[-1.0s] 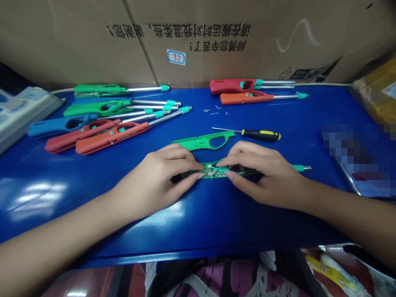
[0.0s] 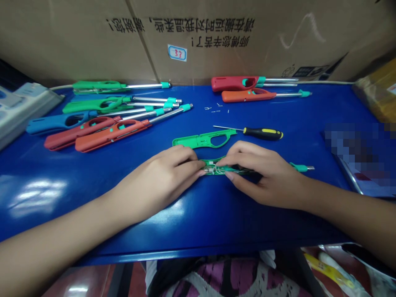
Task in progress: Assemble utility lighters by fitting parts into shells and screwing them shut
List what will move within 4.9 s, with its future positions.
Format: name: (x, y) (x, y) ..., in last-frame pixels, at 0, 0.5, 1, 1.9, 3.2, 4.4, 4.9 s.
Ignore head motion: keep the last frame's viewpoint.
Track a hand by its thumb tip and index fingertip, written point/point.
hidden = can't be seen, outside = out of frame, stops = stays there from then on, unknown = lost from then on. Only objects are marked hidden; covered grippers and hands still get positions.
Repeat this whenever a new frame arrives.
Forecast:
green utility lighter body with metal nozzle: (221, 169) (221, 169) (221, 168) (221, 168) (220, 169) (228, 163) (228, 162)
left hand: (202, 177)/(206, 168) (206, 173)/(212, 165) (207, 173)/(209, 165) (209, 171)/(214, 164) (202, 170)/(214, 165) (204, 171)/(217, 160) (202, 174)/(217, 164)
right hand: (230, 175)/(218, 171) (230, 176)/(217, 171) (229, 174)/(215, 166) (229, 174)/(215, 165) (230, 174)/(215, 170) (254, 143)/(236, 135) (252, 164)/(252, 163)

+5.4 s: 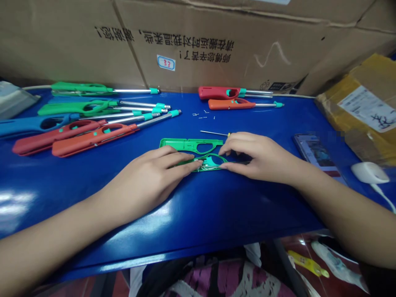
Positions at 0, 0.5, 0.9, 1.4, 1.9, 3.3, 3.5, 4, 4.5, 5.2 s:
green lighter shell half: (191, 145) (191, 145) (191, 145) (191, 145) (191, 145) (189, 141) (193, 142) (202, 155) (200, 159) (201, 167)
left hand: (187, 176)/(204, 165) (185, 176)/(206, 167) (184, 177)/(204, 168) (183, 176)/(205, 167) (182, 177)/(204, 166) (176, 150)/(179, 140) (174, 145)/(179, 142) (176, 161)/(190, 152) (186, 173)/(192, 157) (186, 182)/(191, 166)
right hand: (222, 167)/(221, 159) (223, 168)/(215, 167) (223, 171)/(215, 170) (222, 175)/(219, 173) (226, 160)/(222, 163) (229, 149)/(216, 143) (228, 147)/(219, 130) (229, 156)/(230, 157) (228, 161)/(230, 157) (230, 169)/(233, 166)

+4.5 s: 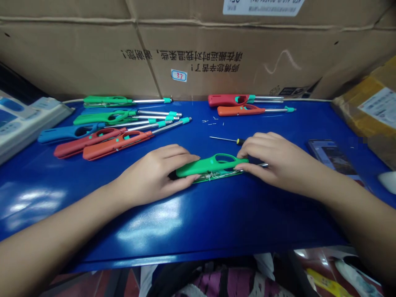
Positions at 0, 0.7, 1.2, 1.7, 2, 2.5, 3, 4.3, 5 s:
green utility lighter body with metal nozzle: (221, 174) (220, 174) (221, 174) (221, 174) (219, 172) (218, 165) (219, 164) (221, 181) (223, 168)
green lighter shell half: (210, 164) (211, 171) (211, 172) (211, 173) (210, 172) (209, 164) (209, 164) (211, 181) (213, 168)
left hand: (197, 177)/(202, 162) (196, 186)/(201, 170) (197, 188)/(201, 172) (198, 186)/(201, 174) (199, 184)/(197, 172) (198, 177)/(199, 166) (201, 176)/(203, 168) (209, 192)/(220, 177) (208, 181)/(214, 166)
right hand: (237, 167)/(240, 162) (240, 174)/(243, 172) (240, 175)/(246, 173) (239, 173)/(247, 174) (237, 173)/(245, 173) (234, 166)/(231, 160) (234, 164)/(230, 159) (231, 183)/(220, 177) (228, 173)/(220, 166)

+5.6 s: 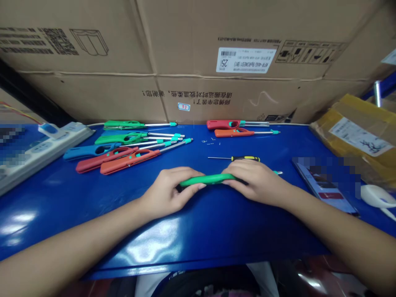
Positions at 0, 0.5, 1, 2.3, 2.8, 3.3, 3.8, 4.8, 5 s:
green utility lighter body with metal nozzle: (215, 179) (215, 182) (203, 172) (208, 181) (209, 184) (209, 186) (213, 180) (221, 182) (221, 181)
green lighter shell half: (207, 179) (207, 182) (195, 173) (198, 181) (199, 184) (200, 186) (203, 182) (209, 180) (210, 180)
left hand: (203, 188)/(207, 181) (201, 192)/(206, 184) (195, 181)/(194, 178) (206, 190)/(196, 200) (208, 189)/(196, 205) (206, 194)/(197, 203) (202, 189)/(207, 179) (205, 188)/(205, 178) (204, 186)/(206, 176)
right hand: (224, 183)/(221, 180) (224, 188)/(231, 184) (241, 166)/(237, 159) (227, 186)/(227, 181) (230, 187)/(228, 183) (228, 190)/(227, 186) (229, 180)/(230, 180) (225, 190)/(228, 190) (226, 191)/(229, 192)

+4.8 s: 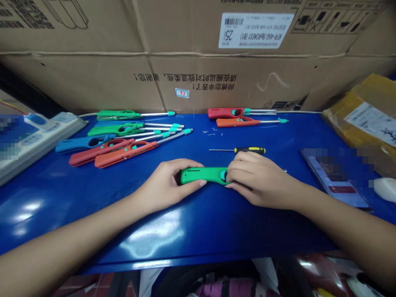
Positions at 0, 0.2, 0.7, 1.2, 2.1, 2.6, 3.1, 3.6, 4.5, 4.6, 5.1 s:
green utility lighter body with metal nozzle: (223, 176) (223, 175) (225, 177) (227, 178) (241, 185) (238, 184) (237, 184) (237, 184) (237, 185) (239, 186) (231, 187)
green lighter shell half: (210, 174) (211, 174) (214, 176) (215, 176) (228, 184) (226, 184) (226, 184) (226, 184) (226, 184) (228, 186) (225, 188)
black and yellow screwdriver: (241, 150) (241, 150) (242, 151) (248, 148) (247, 132) (244, 145) (242, 147) (237, 152) (245, 156) (246, 158) (244, 175)
small silver screw: (222, 134) (222, 134) (222, 134) (222, 134) (202, 160) (206, 170) (203, 173) (199, 177) (206, 180) (206, 185) (202, 198)
left hand: (206, 182)/(205, 171) (204, 181)/(207, 170) (198, 184)/(210, 167) (195, 184)/(205, 172) (209, 187)/(211, 169) (206, 182)/(210, 168) (205, 179)/(207, 179) (201, 181)/(203, 182) (207, 195)/(215, 172) (209, 198)/(216, 177) (213, 205)/(218, 186)
right hand: (228, 185)/(231, 184) (228, 185)/(231, 186) (250, 155)/(249, 151) (254, 154)/(256, 153) (264, 103)/(259, 119) (255, 119)/(251, 132) (252, 122)/(247, 135) (244, 129)/(243, 140) (246, 136)/(248, 142) (243, 141)/(245, 148) (235, 170)/(233, 172)

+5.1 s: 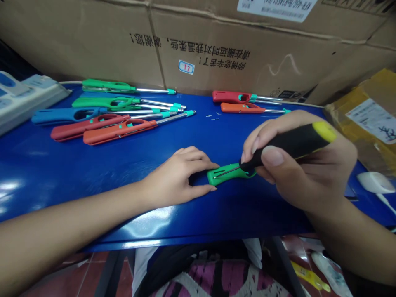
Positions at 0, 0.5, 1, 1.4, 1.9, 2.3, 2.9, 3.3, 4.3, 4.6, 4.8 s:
green utility lighter body with metal nozzle: (236, 172) (234, 173) (234, 173) (234, 173) (226, 176) (231, 173) (244, 170) (243, 170) (237, 174) (244, 170) (236, 174)
green lighter shell half: (230, 172) (228, 173) (228, 173) (228, 174) (221, 177) (224, 173) (236, 172) (236, 172) (231, 174) (238, 171) (230, 175)
black and yellow screwdriver: (275, 151) (269, 153) (269, 152) (265, 150) (236, 150) (241, 142) (245, 146) (248, 141) (260, 152) (253, 146) (257, 153)
right hand: (260, 147)/(256, 150) (251, 154)/(250, 157) (248, 152)/(250, 154) (239, 155)/(249, 152) (229, 164)/(206, 125) (219, 165)/(220, 125) (250, 153)/(232, 108) (250, 145)/(231, 99) (228, 156)/(234, 131) (246, 151)/(236, 106) (234, 162)/(238, 123)

